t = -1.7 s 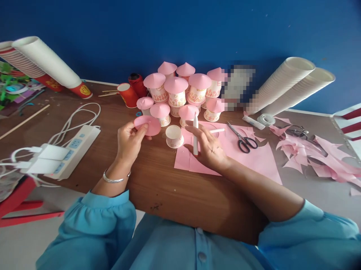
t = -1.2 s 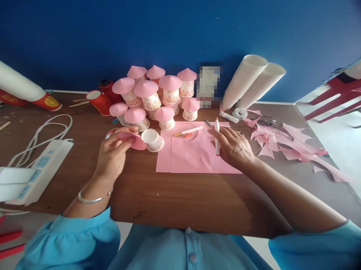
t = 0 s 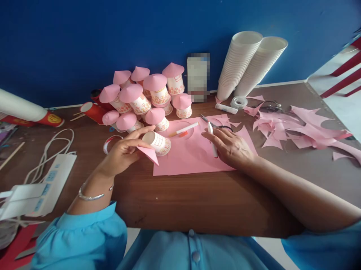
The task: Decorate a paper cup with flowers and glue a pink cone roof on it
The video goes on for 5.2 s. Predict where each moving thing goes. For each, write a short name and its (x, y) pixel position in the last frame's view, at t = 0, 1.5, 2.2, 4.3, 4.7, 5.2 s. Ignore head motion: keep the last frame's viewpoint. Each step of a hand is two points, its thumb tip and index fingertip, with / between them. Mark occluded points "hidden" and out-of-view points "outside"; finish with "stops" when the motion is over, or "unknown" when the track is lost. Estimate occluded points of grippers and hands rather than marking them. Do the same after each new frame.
pink paper cone: (149, 154) (148, 161) (146, 161) (146, 161) (145, 160) (138, 149)
white marker pen: (213, 140) (185, 138) (198, 157) (227, 118) (225, 124) (223, 121)
red marker cap: (183, 134) hidden (190, 156) (211, 115) stops
left hand: (151, 152)/(156, 149) (145, 157)/(145, 153) (187, 167)/(187, 165) (142, 151)/(140, 142) (142, 155)/(141, 157) (135, 145)/(135, 148)
right hand: (218, 141)/(204, 135) (190, 134)/(184, 137) (200, 155)/(188, 155) (211, 137)/(209, 131) (226, 124)/(222, 120) (224, 125)/(220, 120)

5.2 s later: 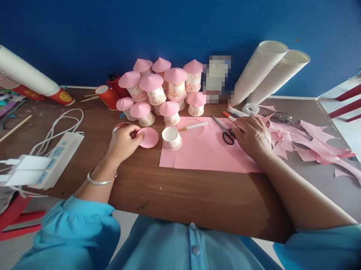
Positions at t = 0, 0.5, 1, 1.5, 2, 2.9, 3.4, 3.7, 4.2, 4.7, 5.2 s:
pink paper cone: (148, 137) (156, 129) stops
short decorated paper cup: (172, 138) (172, 138) (172, 138) (172, 138) (172, 138) (172, 138) (182, 141) (204, 148) (204, 146) stops
white and blue glue tube: (237, 113) (237, 113) (241, 108) (200, 165) (222, 153) (213, 150) (220, 146) (232, 137) (230, 141) (216, 155) (213, 152)
small clear glue cap: hidden (231, 108) (231, 103) (187, 167) (176, 159) (159, 146) stops
left hand: (146, 133)/(144, 136) (150, 128)/(148, 124) (166, 145)/(167, 135) (194, 172)/(193, 164) (171, 165)/(174, 163) (148, 138)/(149, 134) (186, 149)/(184, 131) (207, 155)/(210, 139) (215, 164)/(208, 135) (216, 161)/(210, 153) (214, 158)/(209, 150)
right hand: (235, 127)/(231, 123) (250, 116)/(246, 115) (239, 116)/(240, 113) (200, 168)/(197, 165) (219, 155)/(214, 149) (210, 152)/(209, 148) (219, 145)/(216, 145) (231, 136)/(229, 133) (230, 142)/(224, 140) (228, 154)/(214, 157) (229, 148)/(218, 147)

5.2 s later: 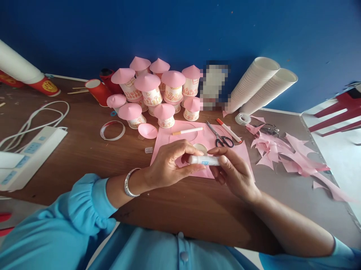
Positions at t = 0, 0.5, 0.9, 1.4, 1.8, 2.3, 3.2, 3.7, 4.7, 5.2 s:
short decorated paper cup: (197, 151) (198, 152) (198, 152) (196, 154) (198, 156) (200, 161) (197, 162) (196, 160) stops
white and blue glue tube: (205, 160) (205, 161) (204, 160) (220, 158) (230, 146) (225, 150) (224, 155) (224, 154) (225, 154) (226, 152)
left hand: (206, 167)/(201, 159) (207, 167)/(200, 160) (205, 166)/(199, 158) (207, 180)/(202, 143) (202, 169)/(201, 145) (203, 170)/(202, 154) (202, 170)/(196, 154) (203, 170)/(198, 154) (199, 167)/(197, 151) (203, 170)/(198, 149)
right hand: (221, 157)/(210, 155) (221, 159)/(213, 151) (217, 158)/(210, 158) (228, 159)/(222, 153) (222, 149)/(223, 143) (215, 152)/(216, 148) (212, 155)/(218, 154) stops

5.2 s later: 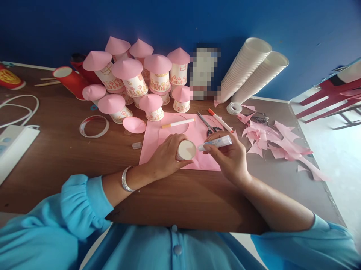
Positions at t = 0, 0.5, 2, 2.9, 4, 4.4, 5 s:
left hand: (194, 162)/(188, 142) (186, 161)/(192, 139) (191, 159)/(187, 141) stops

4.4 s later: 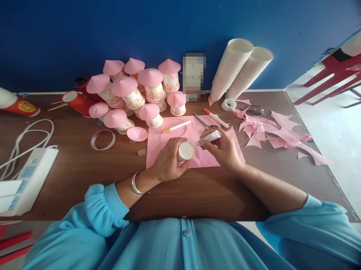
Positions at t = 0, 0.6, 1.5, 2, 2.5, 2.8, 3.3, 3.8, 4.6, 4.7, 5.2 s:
white and blue glue tube: (209, 138) (209, 138) (207, 143) (208, 145) (209, 146) (210, 145) (208, 151) (204, 159) (208, 147) (207, 149) (201, 157)
left hand: (189, 159)/(188, 140) (190, 158)/(185, 142) (189, 157)/(186, 141) (193, 160)/(186, 141) (190, 158)/(186, 142) (189, 159)/(185, 142) (192, 159)/(188, 141) (195, 166)/(195, 145) (188, 156)/(186, 141) (187, 155)/(185, 139) (193, 160)/(193, 143)
right hand: (198, 141)/(204, 140) (198, 141)/(204, 139) (196, 146)/(201, 145) (197, 148)/(201, 145) (198, 149)/(202, 147) (198, 149)/(203, 145) (199, 155)/(201, 149) (195, 163)/(196, 157) (199, 150)/(203, 148) (197, 152)/(201, 150) (193, 161)/(196, 155)

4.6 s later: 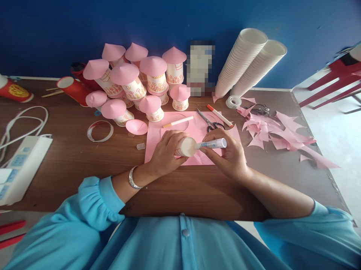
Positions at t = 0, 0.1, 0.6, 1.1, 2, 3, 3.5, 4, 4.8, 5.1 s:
white and blue glue tube: (212, 144) (211, 146) (204, 153) (204, 155) (217, 135) (213, 138) (213, 142) (208, 143) (206, 154) (216, 140)
left hand: (189, 152)/(188, 136) (188, 151)/(187, 134) (194, 157)/(195, 139) (192, 155)/(192, 137) (192, 151)/(186, 134) (190, 154)/(190, 137) (193, 154)/(192, 138) (194, 156)/(193, 142) (191, 153)/(192, 138) (191, 149)/(187, 132)
right hand: (201, 146)/(206, 144) (200, 148)/(204, 146) (195, 158)/(199, 151) (194, 159)/(196, 154) (206, 138)/(210, 134) (203, 140)/(206, 137) (203, 143)/(206, 140) (199, 146)/(201, 142) (199, 157)/(197, 154) (205, 143)/(208, 139)

